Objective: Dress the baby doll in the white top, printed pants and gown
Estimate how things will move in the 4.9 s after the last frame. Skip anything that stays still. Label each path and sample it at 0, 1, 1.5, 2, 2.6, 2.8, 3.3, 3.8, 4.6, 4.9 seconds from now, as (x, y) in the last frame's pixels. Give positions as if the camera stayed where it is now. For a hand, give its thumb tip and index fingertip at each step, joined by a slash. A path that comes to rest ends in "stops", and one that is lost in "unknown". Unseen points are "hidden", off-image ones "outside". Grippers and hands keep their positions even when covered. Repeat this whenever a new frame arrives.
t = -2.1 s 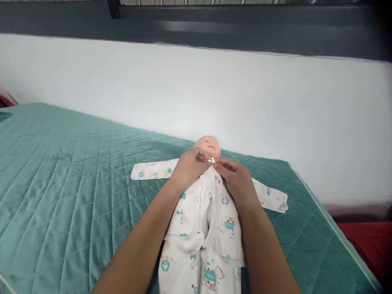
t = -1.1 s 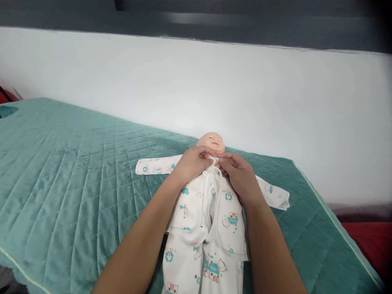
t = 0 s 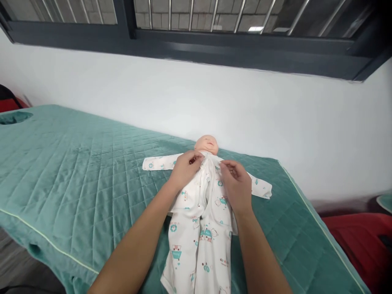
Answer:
left hand: (202, 157)/(204, 159) (210, 170)/(209, 170) (212, 171)/(205, 167) (209, 170)/(206, 166) (203, 179)/(202, 179) (202, 190)/(201, 188) (214, 183)/(209, 183) (206, 186)/(207, 185) (201, 190)/(203, 188) (198, 190)/(203, 189)
right hand: (221, 165)/(219, 164) (213, 170)/(214, 172) (207, 172)/(208, 171) (205, 176)/(206, 168) (205, 192)/(217, 195) (209, 192)/(221, 201) (214, 178)/(217, 190) (209, 177)/(210, 193) (211, 174)/(209, 187) (211, 174)/(209, 187)

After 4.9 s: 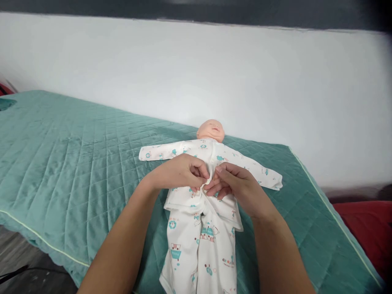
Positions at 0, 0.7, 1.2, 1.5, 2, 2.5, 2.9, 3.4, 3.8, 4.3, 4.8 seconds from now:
left hand: (201, 184)/(207, 183) (202, 182)/(208, 174) (206, 179)/(207, 173) (192, 143)/(190, 144) (174, 143)/(177, 141) (169, 147)/(176, 143) (170, 146)/(177, 143) (159, 156)/(160, 147) (148, 266)/(159, 247) (157, 285)/(165, 283) outside
right hand: (216, 165)/(214, 180) (208, 178)/(211, 179) (219, 170)/(219, 175) (239, 160)/(238, 162) (196, 211)/(192, 205) (202, 208)/(202, 224) (197, 212)/(197, 228) outside outside outside outside

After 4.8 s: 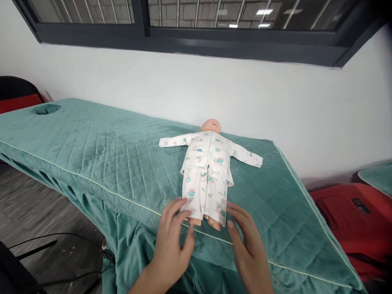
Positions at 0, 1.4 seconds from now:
left hand: (188, 225)/(194, 212) (198, 141)/(199, 144)
right hand: (229, 224)/(225, 211) (227, 152)/(225, 149)

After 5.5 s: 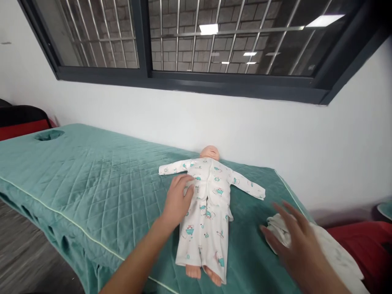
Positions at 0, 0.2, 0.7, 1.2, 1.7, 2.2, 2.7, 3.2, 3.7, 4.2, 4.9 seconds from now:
left hand: (191, 185)/(195, 179) (206, 161)/(210, 158) (209, 160)/(215, 160) (208, 160)/(215, 159) (208, 161)/(216, 160) (212, 166)/(214, 170) (212, 171)/(213, 172) (213, 173)/(212, 173) (213, 168)/(205, 174) (209, 185)/(209, 184) (210, 185)/(208, 185)
right hand: (265, 224)/(272, 204) (219, 175)/(221, 164) (214, 165)/(214, 161) (212, 165)/(211, 162) (214, 164)/(217, 163) (214, 174)/(214, 172) (213, 173)/(212, 173) (215, 172)/(217, 171) (214, 178)/(217, 164) (211, 182)/(215, 164) (210, 183)/(208, 174)

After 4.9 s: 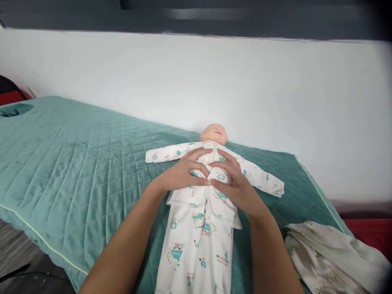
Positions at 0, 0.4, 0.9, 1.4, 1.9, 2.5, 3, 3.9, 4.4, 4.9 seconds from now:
baby doll: (206, 190) (206, 190) (206, 190) (206, 190) (206, 190) (206, 190) (206, 190) (207, 189) (216, 193) (218, 194)
printed button-up gown: (208, 177) (209, 177) (209, 177) (238, 169) (236, 167) (235, 161) (240, 170) (175, 177) (178, 176) (179, 177)
left hand: (211, 184)/(210, 181) (210, 179)/(208, 178) (212, 182)/(206, 182) (176, 139)/(178, 147) (182, 149)/(179, 153) (186, 149)/(187, 143) (172, 147)/(175, 144) (174, 146)/(177, 141) (167, 152)/(176, 144) (167, 154)/(170, 145)
right hand: (212, 180)/(210, 166) (216, 175)/(216, 176) (217, 173)/(217, 176) (265, 163)/(262, 165) (239, 166)/(240, 164) (239, 165)/(234, 156) (254, 166)/(249, 162) (181, 154)/(180, 152) (192, 148)/(187, 147) (192, 148)/(187, 145)

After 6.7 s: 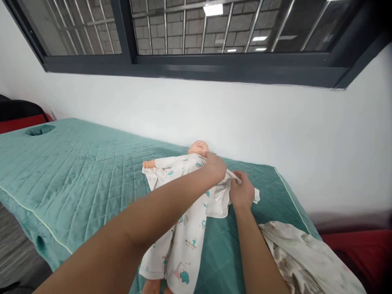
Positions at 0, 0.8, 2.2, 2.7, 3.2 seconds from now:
baby doll: (187, 198) (187, 199) (182, 197) (192, 191) (190, 189)
printed button-up gown: (219, 198) (223, 195) (210, 187) stops
left hand: (220, 176)/(222, 169) (217, 175)/(222, 170) (194, 167)/(197, 161) (170, 172)/(169, 163) (186, 159)/(185, 150)
right hand: (236, 180)/(234, 172) (238, 179)/(235, 177) (249, 177)/(252, 174) (208, 173)/(206, 174) (200, 174)/(204, 164)

